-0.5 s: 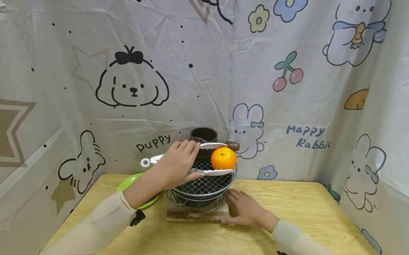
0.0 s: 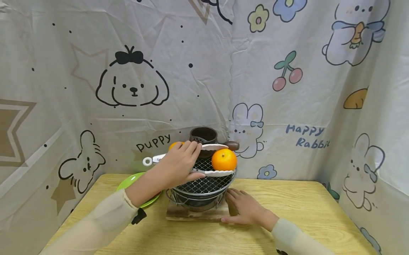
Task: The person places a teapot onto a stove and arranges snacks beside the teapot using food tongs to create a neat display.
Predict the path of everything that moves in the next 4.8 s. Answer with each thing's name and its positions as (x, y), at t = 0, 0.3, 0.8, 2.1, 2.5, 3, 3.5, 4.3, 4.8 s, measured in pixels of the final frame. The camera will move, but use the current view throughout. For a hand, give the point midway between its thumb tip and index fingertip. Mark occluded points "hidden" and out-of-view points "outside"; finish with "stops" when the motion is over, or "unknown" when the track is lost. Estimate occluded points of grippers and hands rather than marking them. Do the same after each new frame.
white-tipped metal food tongs: (192, 161) (193, 162) (193, 162) (193, 162) (192, 163) (191, 163) (179, 159) (125, 156) (111, 165)
left hand: (202, 159) (203, 160) (203, 160) (201, 160) (202, 161) (200, 160) (188, 155) (137, 151) (124, 160)

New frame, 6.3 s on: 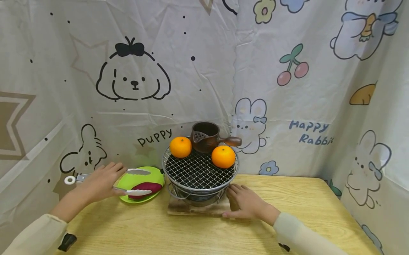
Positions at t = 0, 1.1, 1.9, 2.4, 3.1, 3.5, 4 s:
purple sweet potato: (145, 189) (145, 189) (145, 189) (145, 189) (147, 187) (147, 185) (147, 178)

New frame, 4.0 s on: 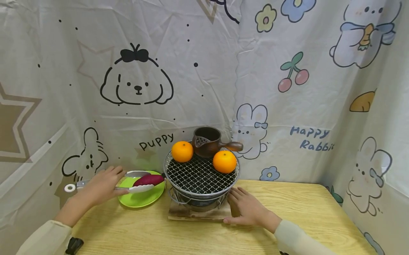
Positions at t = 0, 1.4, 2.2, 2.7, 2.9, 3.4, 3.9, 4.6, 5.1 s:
white-tipped metal food tongs: (112, 184) (107, 166) (109, 156) (113, 150) (113, 149) (118, 147) (130, 148) (148, 157) (154, 159)
purple sweet potato: (148, 181) (145, 161) (149, 148) (152, 142) (154, 140) (160, 138) (173, 141) (191, 155) (195, 161)
left hand: (131, 181) (126, 162) (127, 151) (129, 146) (130, 145) (136, 142) (147, 143) (164, 155) (168, 159)

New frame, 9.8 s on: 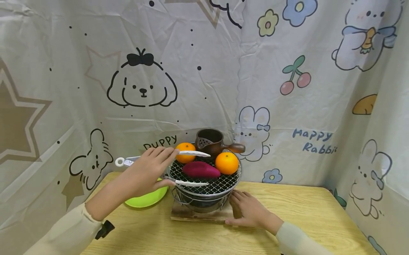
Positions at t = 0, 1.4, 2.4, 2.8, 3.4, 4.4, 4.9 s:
white-tipped metal food tongs: (167, 166) (171, 195) (181, 216) (183, 222) (182, 227) (179, 232) (177, 232)
left hand: (178, 166) (183, 197) (193, 220) (195, 225) (193, 228) (189, 230) (187, 231)

